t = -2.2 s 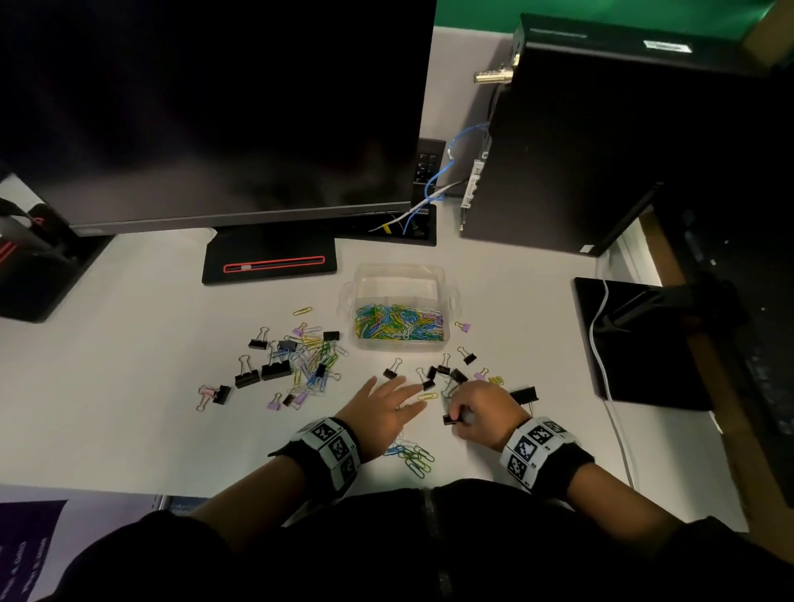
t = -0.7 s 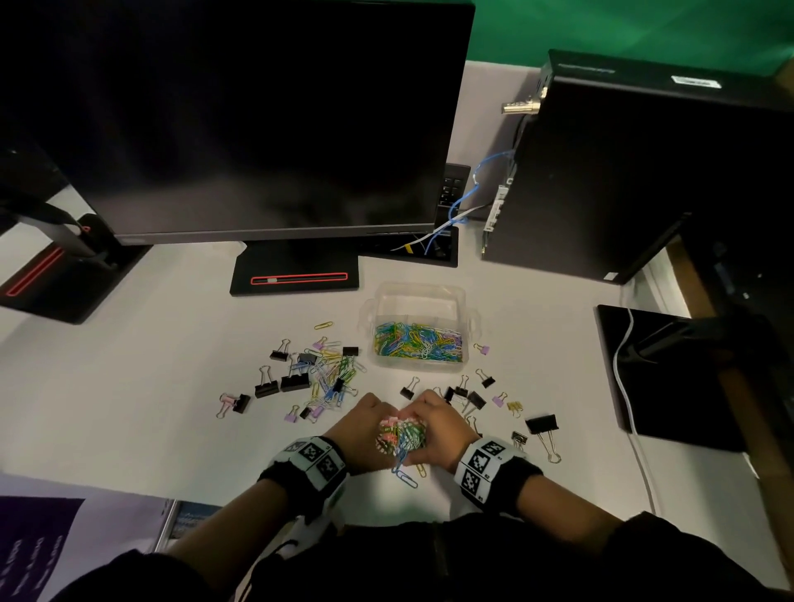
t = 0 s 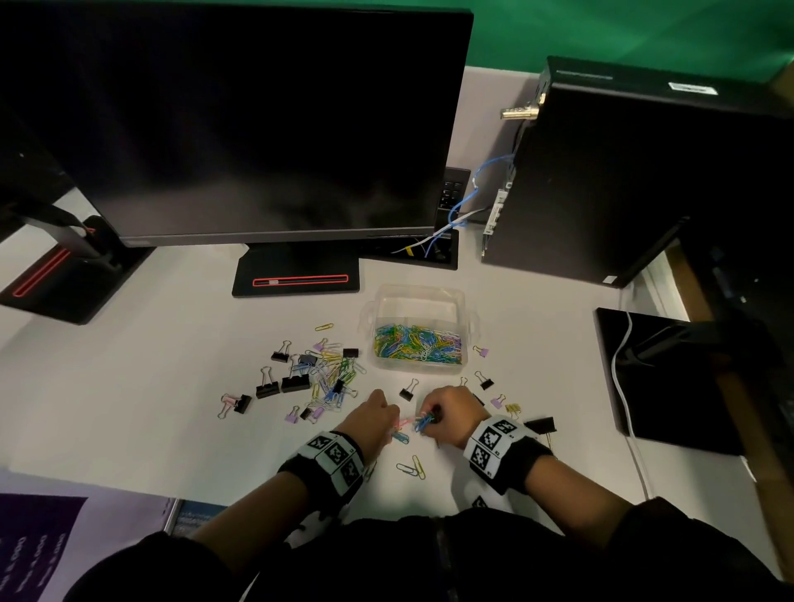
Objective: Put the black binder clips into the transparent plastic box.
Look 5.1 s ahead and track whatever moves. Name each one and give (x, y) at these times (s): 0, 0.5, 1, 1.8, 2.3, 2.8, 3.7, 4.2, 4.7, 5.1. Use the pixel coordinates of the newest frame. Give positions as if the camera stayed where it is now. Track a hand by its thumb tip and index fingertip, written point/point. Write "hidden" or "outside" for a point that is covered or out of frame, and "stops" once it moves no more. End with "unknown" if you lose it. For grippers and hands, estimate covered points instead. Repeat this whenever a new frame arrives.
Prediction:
bunch of colored paper clips: (422, 422) (439, 328) (417, 336) hidden hidden hidden hidden hidden hidden hidden
small bunch of colored paper clips: hidden (395, 437) (395, 437) (395, 437) (388, 438) (394, 438) (391, 446) (388, 440) (407, 430) (415, 415)
left hand: (384, 427)/(394, 417) (387, 414)/(393, 416) (399, 355)/(404, 354) (387, 436)/(390, 403) (382, 460)/(380, 413) (390, 460)/(391, 415) (372, 466)/(371, 430) (380, 452)/(372, 434) (380, 451)/(379, 433) (372, 472)/(369, 463)
right hand: (421, 428)/(420, 419) (432, 338)/(434, 331) (454, 349)/(426, 345) (429, 429)/(408, 404) (455, 420)/(426, 402) (407, 473)/(400, 410) (407, 451)/(381, 418) (387, 450)/(382, 433) (406, 429)/(410, 422) (414, 417)/(417, 417)

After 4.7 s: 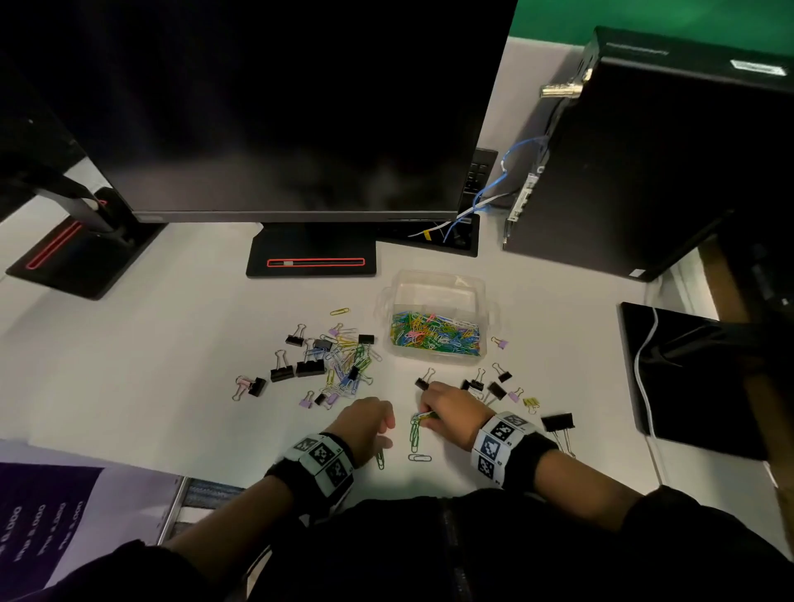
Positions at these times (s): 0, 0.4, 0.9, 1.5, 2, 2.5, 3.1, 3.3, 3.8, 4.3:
small bunch of colored paper clips: (421, 420) (430, 405) (455, 327) hidden hidden hidden hidden hidden hidden hidden
left hand: (394, 440)/(393, 422) (386, 461)/(382, 451) (411, 402)/(419, 389) (422, 410)/(424, 400) (417, 410)/(413, 395) (418, 424)/(416, 419) (409, 406)/(422, 396) (426, 421)/(423, 407) (414, 411)/(418, 407) (408, 412)/(413, 403)
right hand: (420, 419)/(424, 411) (429, 407)/(432, 407) (447, 333)/(454, 329) (454, 388)/(442, 390) (441, 414)/(433, 397) (445, 416)/(439, 410) (452, 412)/(454, 412) (456, 416)/(456, 412) (453, 423)/(454, 425) (465, 350)/(456, 349)

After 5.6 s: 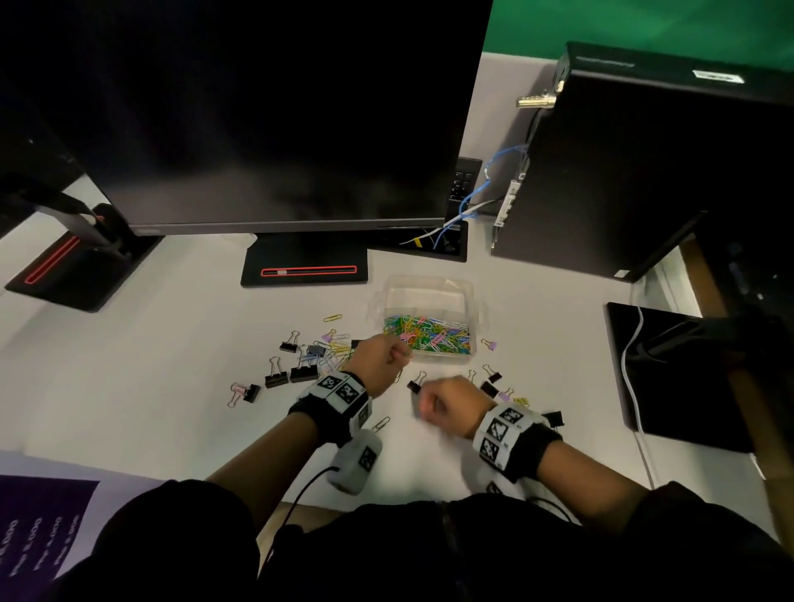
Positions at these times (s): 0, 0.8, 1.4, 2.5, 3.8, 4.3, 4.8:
large black binder clip: (553, 418) (553, 418) hidden (511, 432) hidden (498, 425) (498, 425)
left hand: (404, 354)/(407, 354) (409, 317)/(423, 323) (386, 435)/(378, 419) (375, 332)/(389, 324) (332, 375)/(334, 363) (333, 381)/(330, 369) (324, 392)/(328, 372)
right hand: (423, 415)/(423, 421) (521, 370)/(508, 365) (495, 400)/(506, 392) (529, 403)/(511, 405) (357, 368)/(352, 365) (381, 344)/(378, 339) (408, 337)/(402, 330)

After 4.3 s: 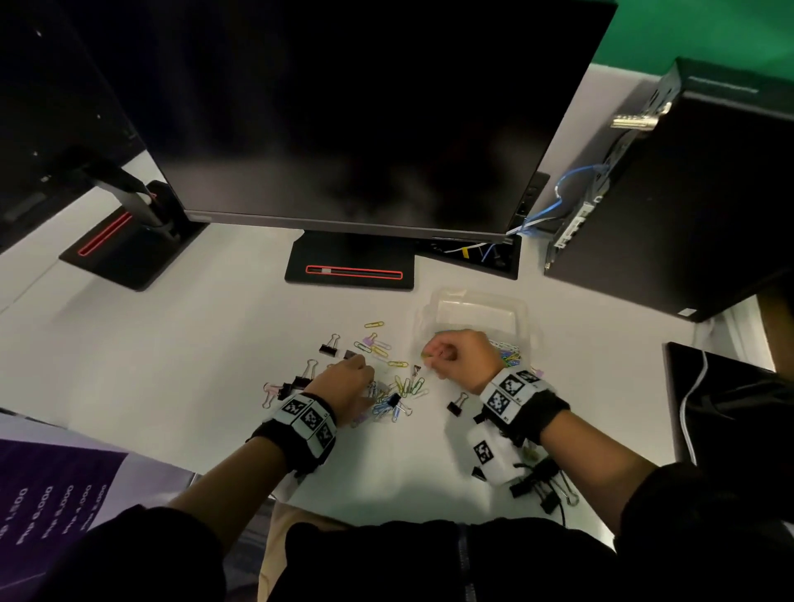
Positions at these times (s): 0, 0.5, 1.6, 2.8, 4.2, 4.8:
left hand: (370, 391)/(367, 378) (359, 401)/(365, 380) (388, 366)/(386, 369) (398, 332)/(408, 325) (378, 401)/(374, 386) (370, 377)/(372, 355)
right hand: (426, 362)/(423, 356) (454, 357)/(449, 349) (461, 407)/(438, 399) (452, 414)/(441, 413) (399, 394)/(373, 357) (414, 391)/(394, 358)

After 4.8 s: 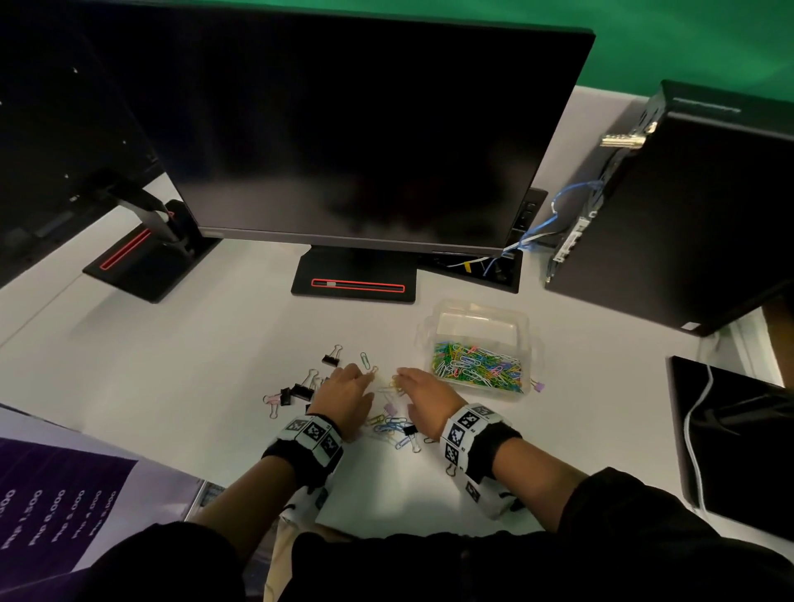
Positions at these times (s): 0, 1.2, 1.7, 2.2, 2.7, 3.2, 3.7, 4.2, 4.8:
small black binder clip: (409, 429) (409, 429) (409, 429) (409, 429) (401, 443) (355, 387) (330, 382) hidden hidden
left hand: (371, 387)/(373, 366) (407, 416)/(405, 403) (381, 374)/(377, 368) (397, 430)/(407, 408) (407, 443)/(410, 432) (362, 388)/(360, 377) (340, 380)/(332, 362) (359, 343)/(353, 338) (394, 377)/(393, 380)
right hand: (413, 401)/(395, 369) (428, 448)/(420, 402) (437, 436)/(432, 428) (457, 393)/(453, 387) (483, 358)/(476, 359) (479, 470)/(465, 447) (415, 409)/(394, 396) (418, 426)/(391, 419) (468, 424)/(449, 416)

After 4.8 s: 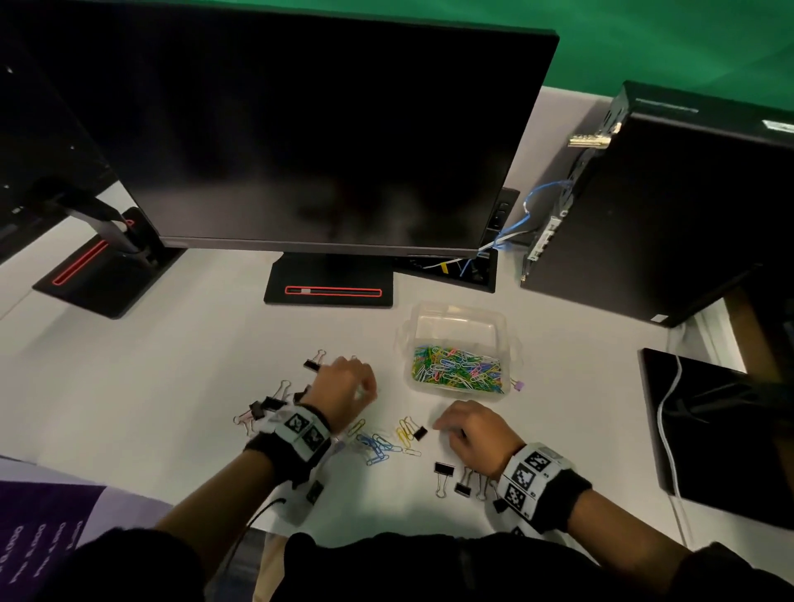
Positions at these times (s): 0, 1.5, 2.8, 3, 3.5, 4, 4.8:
bunch of blue and yellow paper clips: (378, 443) (348, 442) (404, 438) (404, 441) (453, 365) hidden hidden
yellow paper clips: hidden hidden hidden hidden (429, 449) (429, 449) (390, 440)
left hand: (374, 385)/(373, 388) (326, 451)/(326, 440) (397, 439)/(394, 428) (393, 430)/(390, 421) (441, 363)/(436, 357) (420, 356)/(437, 335) (393, 456)/(391, 426)
right hand: (450, 429)/(431, 421) (357, 466)/(338, 406) (408, 441)/(410, 436) (418, 435)/(418, 435) (471, 369)/(468, 355) (447, 435)/(422, 426) (422, 452)/(420, 447)

